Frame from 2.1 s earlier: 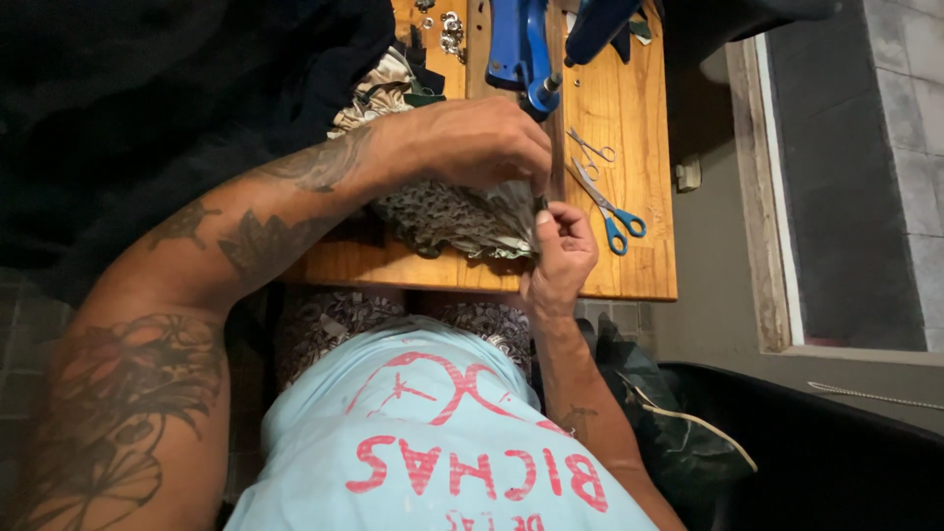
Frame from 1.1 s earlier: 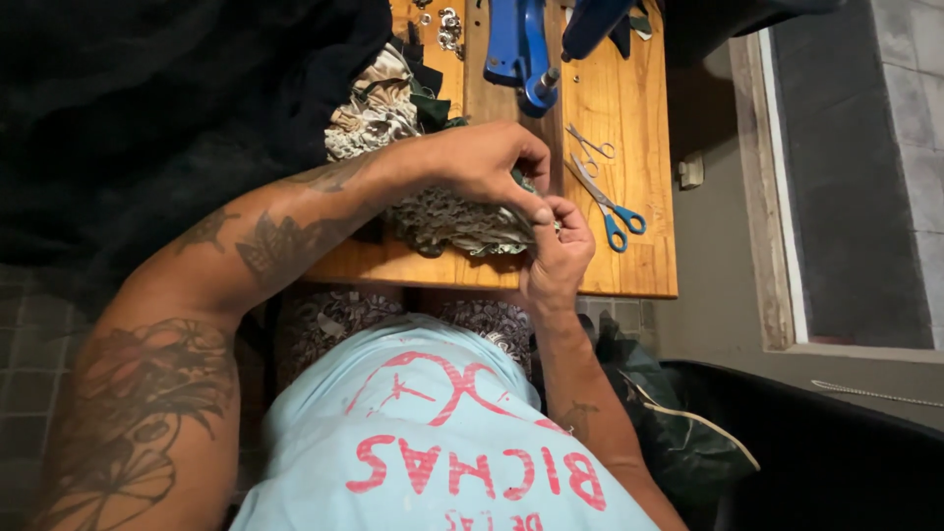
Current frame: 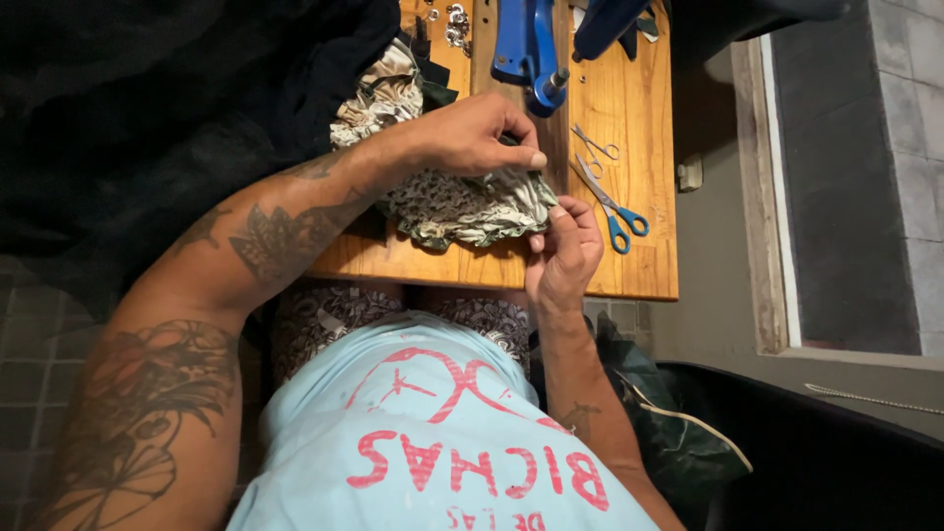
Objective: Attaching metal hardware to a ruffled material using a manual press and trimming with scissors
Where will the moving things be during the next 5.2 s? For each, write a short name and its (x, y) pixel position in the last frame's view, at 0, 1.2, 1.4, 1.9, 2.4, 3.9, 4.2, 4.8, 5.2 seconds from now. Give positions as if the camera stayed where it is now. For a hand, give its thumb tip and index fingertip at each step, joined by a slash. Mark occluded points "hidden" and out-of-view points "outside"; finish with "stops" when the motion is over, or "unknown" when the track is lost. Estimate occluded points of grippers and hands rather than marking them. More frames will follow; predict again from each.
small silver scissors: (593, 148) (593, 148) (593, 148) (593, 148) (593, 148) (572, 229) (576, 222) (558, 241) (548, 240)
left hand: (541, 162)/(523, 176) (543, 171)/(516, 183) (544, 171)/(514, 186) (536, 203)/(523, 202) (525, 161)/(531, 163) (520, 158)/(523, 159) stops
right hand: (554, 210)/(559, 207) (536, 201)/(550, 196) (563, 203)/(551, 208) (567, 208)/(551, 213) (567, 165)/(563, 168) (568, 237)/(575, 236) (583, 219)/(583, 237) (554, 243)/(566, 256) (563, 238)/(557, 249)

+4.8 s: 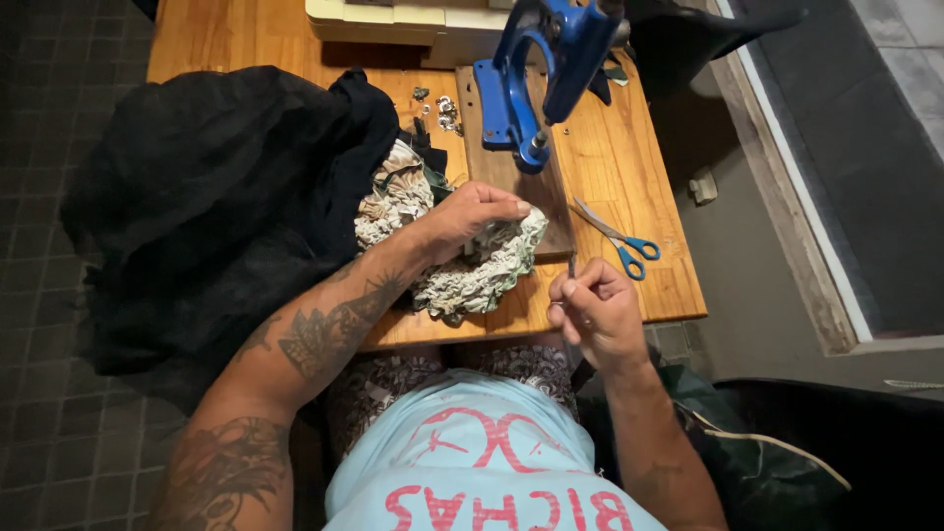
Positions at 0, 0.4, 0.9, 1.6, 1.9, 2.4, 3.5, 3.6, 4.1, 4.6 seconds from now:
small silver scissors: (571, 280) (561, 281) (545, 289) (537, 266) stops
right hand: (565, 283)/(579, 293) (570, 278)/(568, 288) (554, 304)/(545, 267) (543, 291)/(524, 269) (541, 290)/(524, 267) (541, 290)/(524, 267) (539, 291)/(524, 270) stops

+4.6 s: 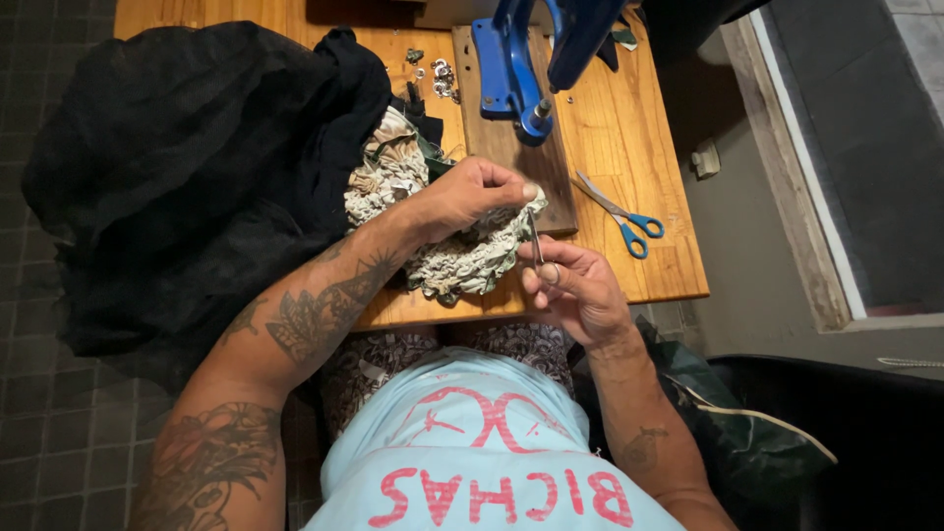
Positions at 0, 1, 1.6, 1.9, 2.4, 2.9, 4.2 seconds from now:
small silver scissors: (537, 248) (536, 248) (536, 244) (534, 239) (558, 230) (577, 216) hidden
left hand: (533, 193)/(525, 207) (533, 195)/(523, 208) (536, 193)/(525, 207) (539, 194)/(526, 211) (536, 199)/(529, 212) (537, 204)/(528, 213) (539, 230)/(535, 223)
right hand: (543, 276)/(524, 256) (542, 275)/(526, 255) (542, 274)/(526, 250) (540, 267)/(527, 244) (548, 250)/(546, 223) (535, 206)/(541, 204) (562, 212)/(568, 199)

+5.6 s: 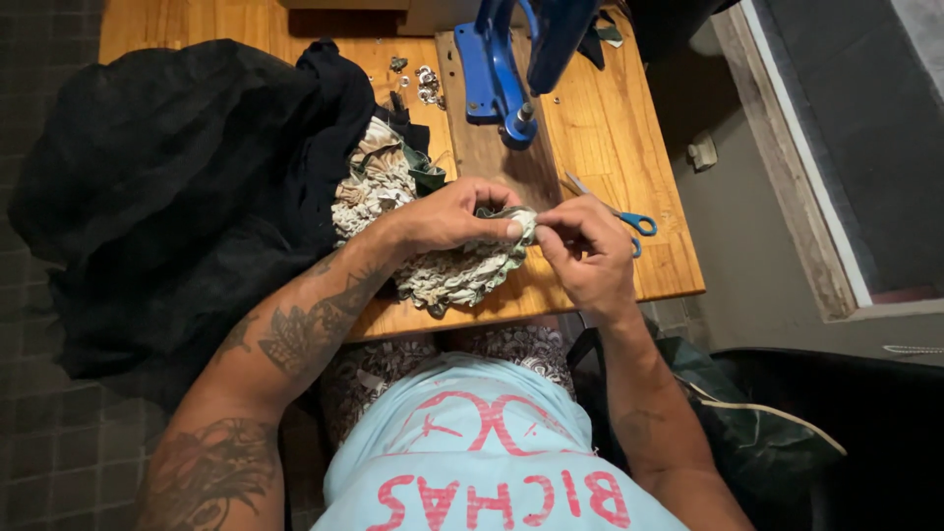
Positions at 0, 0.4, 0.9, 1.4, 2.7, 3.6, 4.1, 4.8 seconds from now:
right hand: (538, 225)/(538, 217) (529, 231)/(527, 225) (533, 217)/(528, 223) (559, 208)/(555, 216) (523, 226)/(528, 224) (545, 213)/(548, 214) (539, 216)/(535, 220) (528, 222)/(529, 216)

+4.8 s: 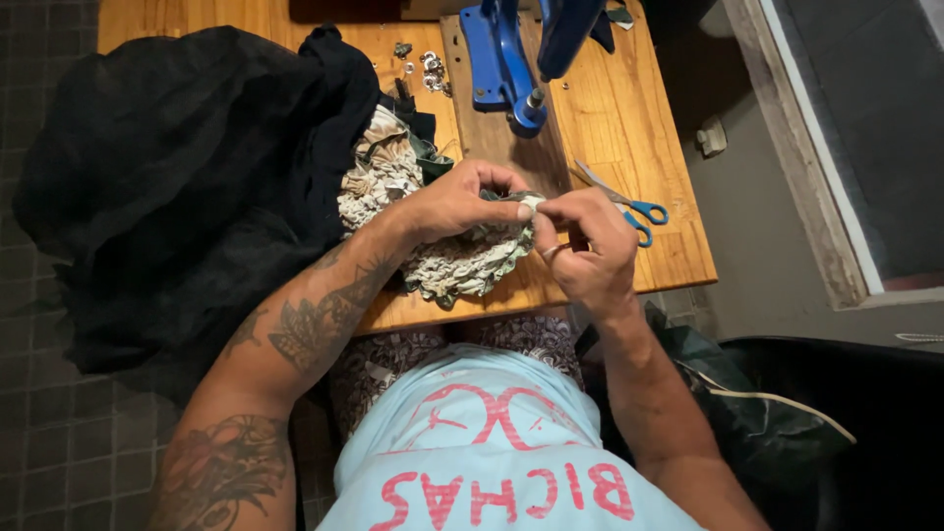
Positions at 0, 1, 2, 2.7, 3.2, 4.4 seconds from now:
cream and green patterned ruffled fabric: (454, 260) (454, 265) (457, 259) (465, 245) stops
small silver scissors: (556, 251) (578, 232) hidden hidden hidden hidden
left hand: (541, 216)/(537, 207) (536, 222)/(529, 215) (540, 211)/(539, 199) (527, 173)/(535, 175) (524, 188)/(536, 178) (519, 207)/(531, 180)
right hand: (539, 211)/(541, 205) (578, 200)/(574, 204) (528, 229)/(545, 214) (546, 223)/(547, 192) (548, 225)/(551, 201) (545, 215)/(560, 197)

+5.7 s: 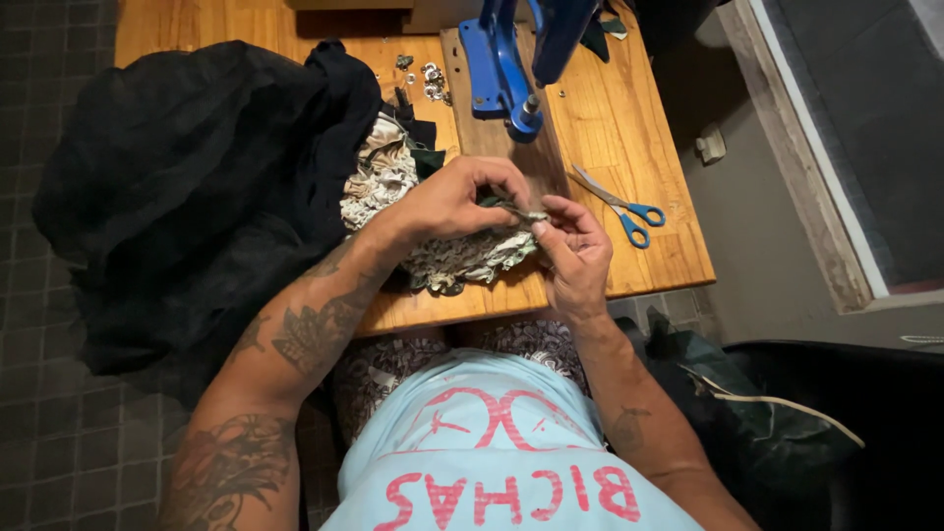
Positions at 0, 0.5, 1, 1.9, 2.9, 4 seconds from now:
left hand: (518, 224)/(529, 213) (512, 205)/(529, 204) (506, 205)/(529, 209) (524, 204)/(528, 177) (517, 199)/(522, 169) (515, 193)/(522, 165)

